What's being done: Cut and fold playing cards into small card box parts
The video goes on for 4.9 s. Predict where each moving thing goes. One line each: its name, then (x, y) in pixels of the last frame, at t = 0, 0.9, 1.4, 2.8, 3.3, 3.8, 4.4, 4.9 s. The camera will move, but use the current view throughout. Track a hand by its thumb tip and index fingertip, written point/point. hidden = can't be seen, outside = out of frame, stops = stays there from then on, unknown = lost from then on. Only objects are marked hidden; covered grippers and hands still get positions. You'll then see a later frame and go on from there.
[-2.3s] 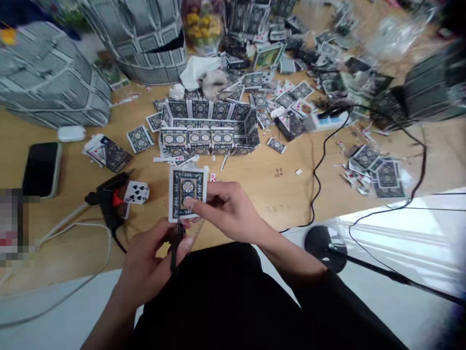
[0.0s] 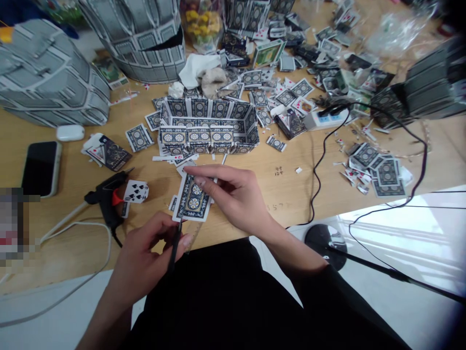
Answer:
black-handled scissors: (177, 233) (179, 233) (179, 234) (179, 229) (178, 224) (178, 227) (178, 229) (169, 225)
seven of clubs playing card: (194, 197) (197, 199) (196, 199) (196, 194) (196, 192) (195, 194) (196, 195) (200, 164)
left hand: (184, 238)/(176, 237) (189, 236)/(179, 238) (190, 238)/(179, 238) (186, 233)/(176, 227) (181, 223)/(172, 222) (187, 229)/(176, 228) (189, 232)/(178, 229) (181, 232)/(170, 222)
right hand: (196, 181)/(181, 170) (199, 179)/(184, 169) (198, 179)/(182, 169) (199, 178)/(185, 167) (196, 177)/(191, 163) (192, 180)/(195, 171) (193, 178)/(197, 172) (211, 167)/(221, 143)

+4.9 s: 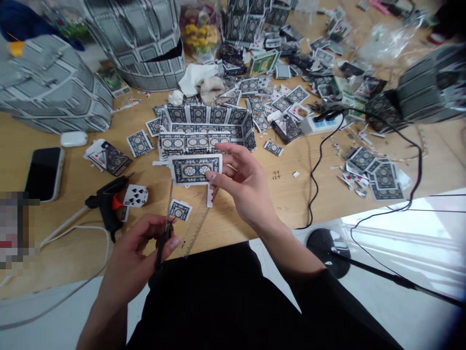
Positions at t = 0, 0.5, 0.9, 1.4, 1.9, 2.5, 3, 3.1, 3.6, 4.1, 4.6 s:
black-handled scissors: (167, 228) (160, 221) (157, 212) (179, 232) (182, 232) stops
seven of clubs playing card: (197, 169) (178, 180) (181, 189) (197, 163) (200, 160) (196, 166) stops
left hand: (179, 236)/(168, 226) (175, 228)/(165, 218) (171, 220)/(161, 208) (180, 242)/(176, 238) (182, 239)/(180, 235) (183, 240)/(181, 235) (182, 241)/(181, 238) stops
right hand: (207, 171)/(217, 149) (186, 194)/(193, 176) (177, 202)/(182, 203) (194, 172)/(202, 185) (197, 169)/(204, 180) (191, 177)/(198, 185) (191, 177)/(196, 185) (190, 178)/(197, 186) stops

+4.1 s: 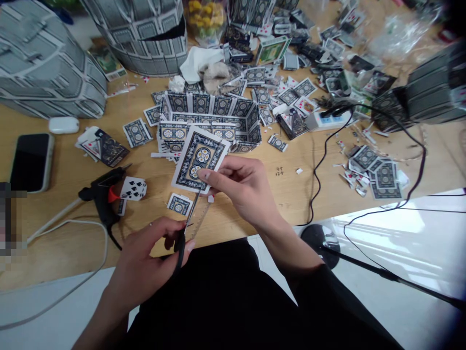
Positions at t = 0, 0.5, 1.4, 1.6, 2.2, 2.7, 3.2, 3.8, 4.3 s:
black-handled scissors: (183, 230) (184, 230) (185, 229) (185, 229) (184, 230) (184, 229) (185, 227) (162, 210) (159, 207)
seven of clubs playing card: (201, 160) (201, 160) (203, 159) (203, 160) (201, 162) (201, 163) (200, 161) (201, 164) (180, 187)
left hand: (186, 239)/(183, 236) (185, 238)/(183, 236) (184, 236)/(184, 234) (184, 235)/(183, 234) (183, 236)/(184, 234) (183, 235)/(183, 233) (186, 236)/(184, 230) (158, 212)/(161, 205) (159, 207)/(162, 204)
right hand: (197, 173)/(203, 182) (197, 174)/(205, 182) (197, 171)/(206, 183) (196, 171)/(206, 185) (192, 172)/(204, 184) (191, 174)/(208, 189) (195, 169)/(204, 181) (200, 172)/(208, 186) (179, 195)/(192, 203)

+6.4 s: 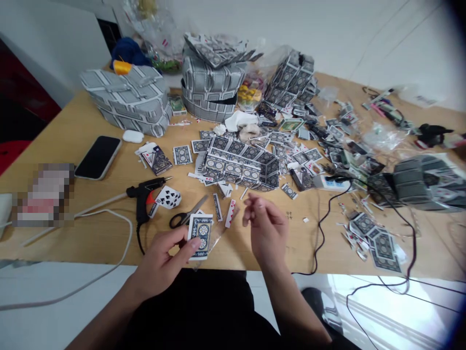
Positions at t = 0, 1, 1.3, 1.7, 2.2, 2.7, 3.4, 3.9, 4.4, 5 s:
seven of clubs playing card: (199, 236) (249, 212) (262, 212) (255, 204) (235, 209) (217, 210) (217, 211) (208, 219) stops
trimmed six of clubs playing card: hidden hidden hidden (194, 128) (206, 206) (198, 218) (200, 214) (209, 214) stops
left hand: (198, 240)/(192, 255) (195, 142)/(192, 139) (201, 148)/(195, 146) (185, 127)/(181, 128) (197, 200)/(195, 197) (194, 205)/(189, 199) (200, 216)/(194, 219) (192, 223)/(208, 225) (201, 214)/(195, 224) (201, 217)/(197, 226)
right hand: (257, 200)/(249, 200) (254, 210)/(245, 212) (259, 215)/(253, 212) (252, 209)/(247, 212) (234, 211)/(236, 202) (216, 211)/(212, 214) (211, 219)/(213, 214) (215, 214)/(216, 218) (215, 214)/(219, 220) (214, 216)/(216, 216)

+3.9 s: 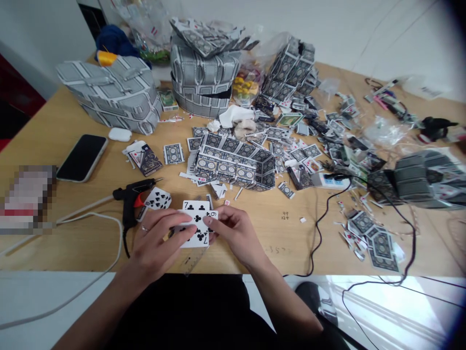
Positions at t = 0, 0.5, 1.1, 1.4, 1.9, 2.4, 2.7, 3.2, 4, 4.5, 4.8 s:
left hand: (180, 229)/(197, 231) (190, 219)/(184, 229) (190, 222)/(186, 232) (192, 221)/(187, 233) (193, 223)/(189, 230) (193, 225)/(192, 225) (194, 224)/(192, 227) (196, 224)/(193, 227) (196, 222)/(191, 227) (195, 222)/(187, 230) (193, 222)/(186, 230)

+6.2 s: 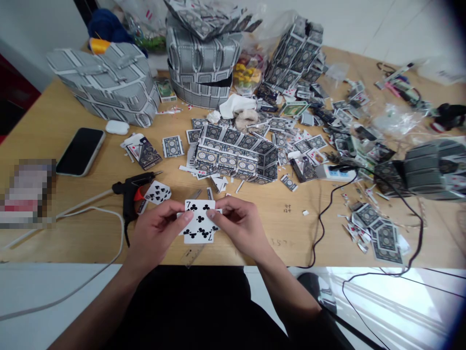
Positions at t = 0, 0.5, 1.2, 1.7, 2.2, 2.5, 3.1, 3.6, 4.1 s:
seven of clubs playing card: (199, 222) (201, 222) (200, 224) (199, 223) (198, 223) (198, 227) (199, 229) (200, 223) (201, 210)
trimmed six of clubs playing card: (199, 220) (199, 221) (200, 221) (198, 222) (198, 221) (198, 221) (199, 222) (197, 216) (218, 268)
left hand: (192, 213)/(188, 216) (191, 219)/(189, 216) (191, 216)/(191, 213) (189, 216)/(190, 212) (189, 214)/(190, 205) (189, 214)/(190, 210) (189, 214)/(191, 211) (194, 211)/(194, 216) (196, 208)/(195, 211)
right hand: (205, 213)/(211, 214) (208, 212)/(211, 214) (209, 213)/(211, 215) (206, 214)/(208, 214) (206, 214)/(206, 210) (207, 214)/(205, 211) (210, 214)/(204, 213) (214, 216)/(204, 214) (215, 209)/(207, 201)

